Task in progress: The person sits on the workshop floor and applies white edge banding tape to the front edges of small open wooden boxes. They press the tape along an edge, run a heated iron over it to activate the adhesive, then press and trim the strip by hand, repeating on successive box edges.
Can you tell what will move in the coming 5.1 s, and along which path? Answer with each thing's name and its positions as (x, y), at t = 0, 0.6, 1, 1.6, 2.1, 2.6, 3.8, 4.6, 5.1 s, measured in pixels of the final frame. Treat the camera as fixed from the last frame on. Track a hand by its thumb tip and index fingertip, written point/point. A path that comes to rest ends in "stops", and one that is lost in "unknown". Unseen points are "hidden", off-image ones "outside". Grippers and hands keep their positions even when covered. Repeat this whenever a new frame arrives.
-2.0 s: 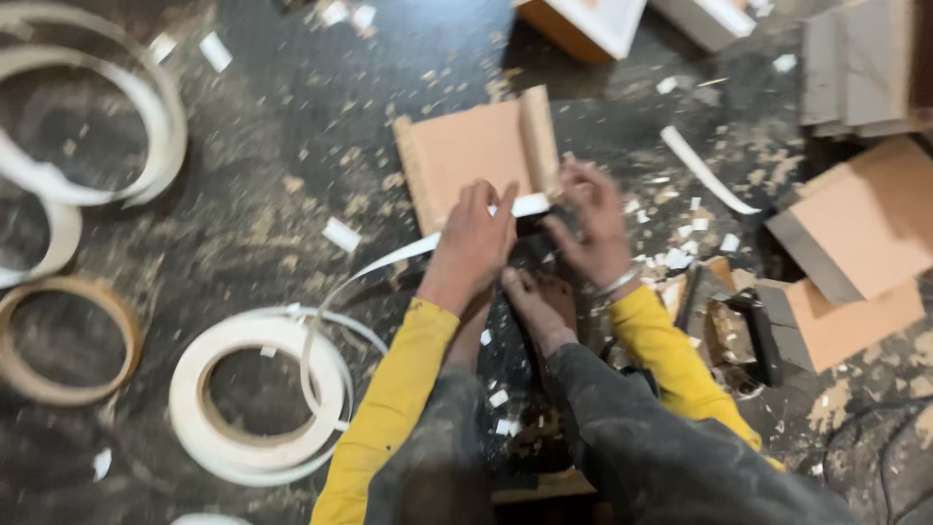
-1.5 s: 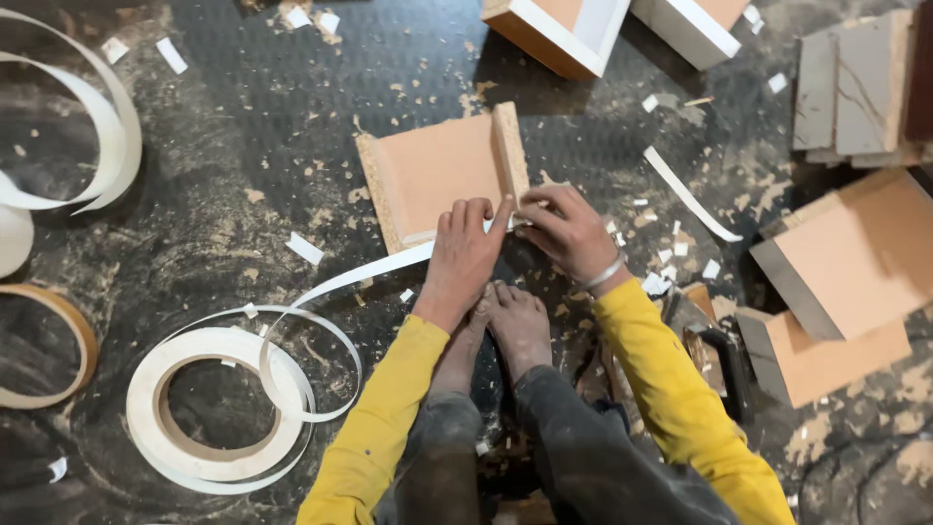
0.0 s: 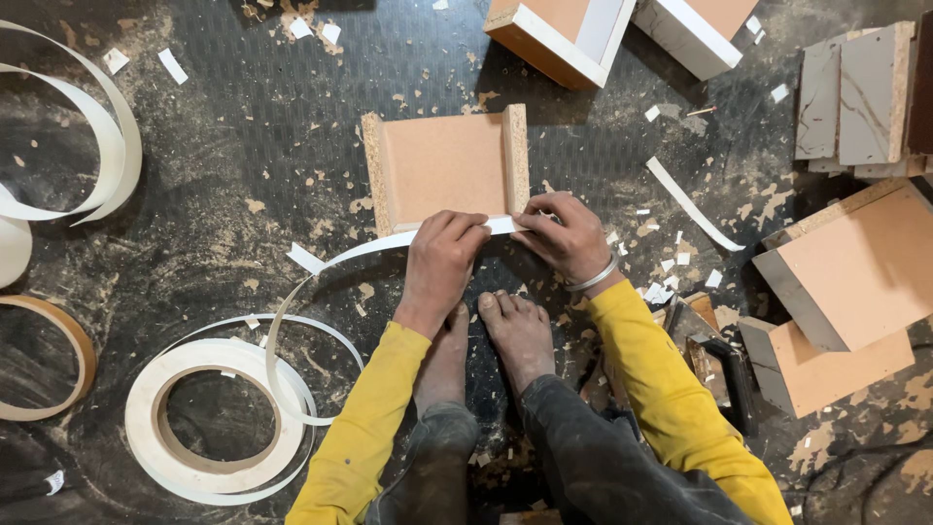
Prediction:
white edge banding tape strip: (364, 248) (351, 239) (350, 234) (345, 232) (340, 226) (334, 227) (296, 218) (248, 193) (236, 190)
clothes iron with black handle: (707, 367) (707, 367) (707, 367) (707, 367) (707, 367) (696, 371) (563, 249) (561, 227) (540, 223)
left hand: (476, 241)/(482, 231) (457, 233)/(459, 225) (468, 232)/(462, 220) (465, 239)/(470, 217) (456, 233)/(463, 215) (451, 236)/(458, 218) (427, 219)/(432, 204) (362, 194)/(367, 179) (351, 178)/(345, 168)
right hand: (517, 232)/(519, 214) (516, 226)/(519, 212) (519, 223)/(519, 208) (512, 224)/(511, 209) (537, 236)/(539, 216) (710, 380)/(741, 382) (533, 251)/(558, 226) (524, 222)/(549, 190) (486, 214)/(520, 194)

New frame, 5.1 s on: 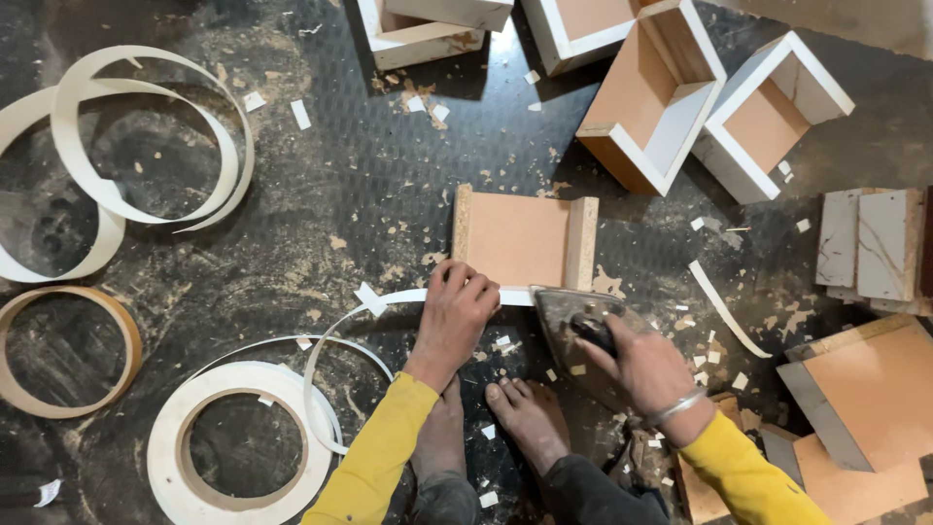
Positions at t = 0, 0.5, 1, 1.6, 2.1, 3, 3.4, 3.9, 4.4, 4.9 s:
white edge banding tape strip: (399, 298) (398, 286) (406, 297) (361, 296) (346, 284) (342, 277) (339, 271) (339, 269) (413, 259) (442, 260)
clothes iron with black handle: (586, 332) (620, 326) (579, 332) (532, 326) (518, 306) (565, 296) (566, 288) (533, 280) (510, 267) (541, 268)
left hand: (493, 303)/(490, 295) (494, 294)/(490, 289) (498, 309)/(495, 299) (449, 307)/(445, 295) (431, 267)/(426, 271) (440, 258)/(427, 256) (437, 260)/(422, 253) (437, 258)/(425, 254) (429, 261)/(431, 260) (436, 261)/(433, 258)
right hand: (587, 344)/(612, 331) (621, 337)/(638, 321) (574, 340)/(595, 327) (531, 337)/(555, 322) (517, 321)/(543, 308) (566, 313)/(583, 294) (571, 303)/(590, 279) (528, 299)/(549, 282) (494, 289)/(524, 272) (528, 294)/(556, 274)

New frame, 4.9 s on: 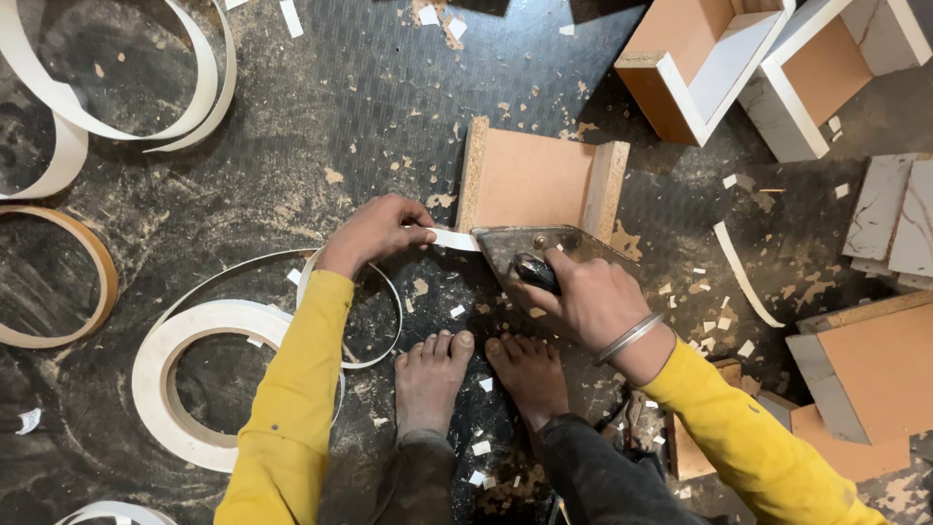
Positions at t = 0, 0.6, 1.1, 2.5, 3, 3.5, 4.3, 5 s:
white edge banding tape strip: (437, 236) (345, 238) (333, 249) (326, 242) (409, 219) (415, 217) (403, 216) (389, 186)
clothes iron with black handle: (536, 270) (526, 261) (483, 242) (522, 251) (607, 272) (749, 379) (737, 422) (756, 430)
left hand: (430, 238)/(428, 233) (448, 231)/(433, 230) (421, 226)/(408, 220) (441, 223)/(408, 213) (437, 227)/(383, 233) (446, 219)/(401, 194) (469, 218)/(460, 210) (486, 229)/(482, 202)
right hand: (522, 289)/(553, 268) (506, 276)/(531, 256) (459, 254)/(496, 233) (495, 269)/(525, 241) (614, 287)/(626, 264) (505, 353)/(501, 334) (514, 360)/(506, 340) (539, 245)/(538, 223)

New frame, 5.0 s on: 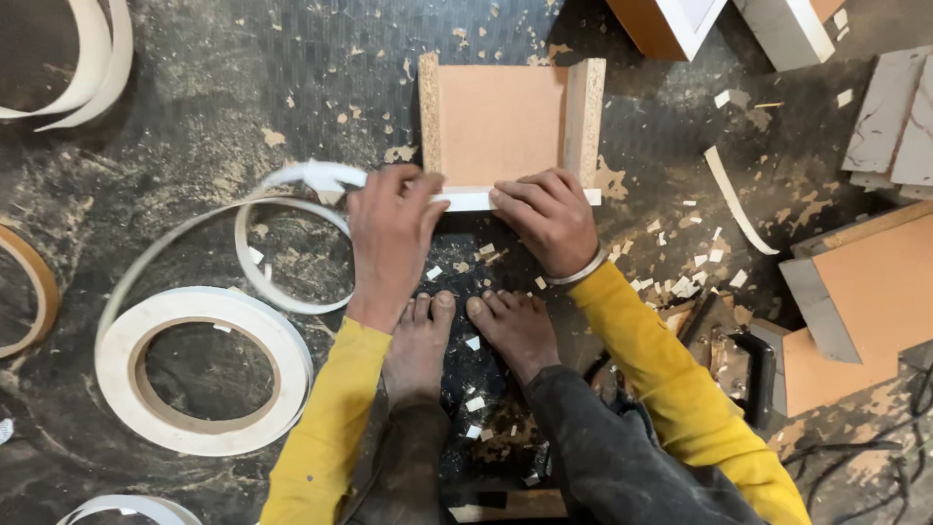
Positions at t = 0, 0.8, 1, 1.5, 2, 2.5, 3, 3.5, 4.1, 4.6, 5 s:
white edge banding tape strip: (338, 174) (347, 193) (350, 191) (357, 201) (349, 200) (353, 195) (349, 193) (354, 204) (349, 195) (328, 200) (334, 200)
left hand: (446, 206)/(438, 180) (486, 121)/(467, 73) (475, 116)/(433, 66) (470, 120)/(430, 78) (474, 115)/(428, 74) (461, 123)/(433, 80) (458, 112)/(432, 84) (453, 115)/(439, 99) (597, 142)/(592, 87) (533, 180)/(509, 114) (492, 149)/(474, 88)
right hand: (502, 217)/(498, 196) (464, 198)/(487, 123) (468, 219)/(497, 138) (571, 173)/(615, 115) (621, 141)/(692, 92) (544, 125)/(583, 67) (559, 129)/(637, 73) (618, 113)/(640, 62) (614, 106)/(634, 58) (610, 113)/(629, 66) (605, 114)/(623, 69)

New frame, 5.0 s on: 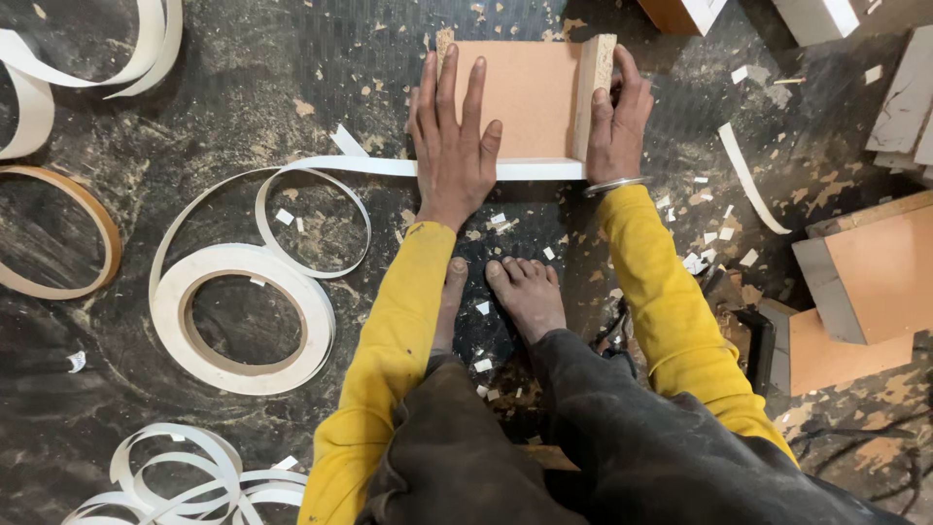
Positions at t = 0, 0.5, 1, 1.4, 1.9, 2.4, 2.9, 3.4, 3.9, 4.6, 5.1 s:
small open three-sided chipboard box: (522, 105) (519, 106) (514, 100) (515, 98) (512, 108) (495, 109) (509, 97) (509, 95) (510, 94) (522, 128) (519, 135)
white edge banding tape strip: (357, 165) (352, 168) (329, 156) (327, 156) (323, 177) (318, 189) (330, 186) (335, 183) (320, 187) (324, 152) (309, 170)
left hand: (494, 122)/(479, 67) (453, 102)/(423, 54) (435, 168)/(425, 149) (436, 165)/(421, 156) (437, 180)/(423, 172) (430, 187)/(414, 177) (442, 179)/(427, 169) (442, 175)/(429, 167) (432, 171)/(423, 169) (435, 171)/(420, 163) (409, 168)/(404, 162)
right hand: (600, 93)/(619, 51) (621, 81)/(627, 40) (599, 167)/(596, 160) (597, 174)/(593, 167) (596, 179)/(589, 178) (596, 160)/(589, 167) (606, 149)/(606, 154) (629, 167)/(639, 160) (471, 181)/(463, 156) (474, 194)/(444, 173) (481, 204)/(467, 172)

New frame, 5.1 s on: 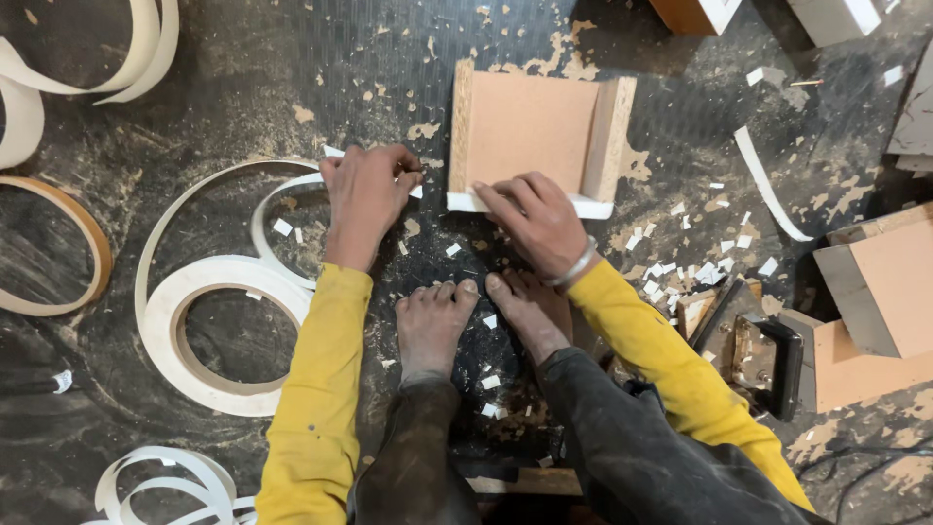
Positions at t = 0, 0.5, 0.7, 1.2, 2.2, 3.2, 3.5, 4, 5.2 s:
small open three-sided chipboard box: (536, 139) (560, 156) (566, 155) (517, 120) (523, 106) stops
white edge banding tape strip: (309, 179) (332, 205) (329, 239) (347, 199) (448, 212) (449, 211) (456, 213) (460, 217) (416, 221)
left hand: (417, 177)/(411, 171) (448, 200)/(428, 199) (422, 223)/(427, 201) (462, 187)/(465, 157) (586, 224)/(587, 211) (566, 222)/(563, 211) (578, 220)/(574, 211) (580, 218)/(578, 211) (518, 233)/(526, 219)
right hand: (495, 213)/(480, 179) (602, 231)/(577, 213) (513, 257)/(516, 212) (504, 222)/(489, 197) (598, 227)/(608, 199) (605, 220)/(610, 204) (616, 218)/(621, 203) (616, 214)/(620, 199) (570, 224)/(571, 202)

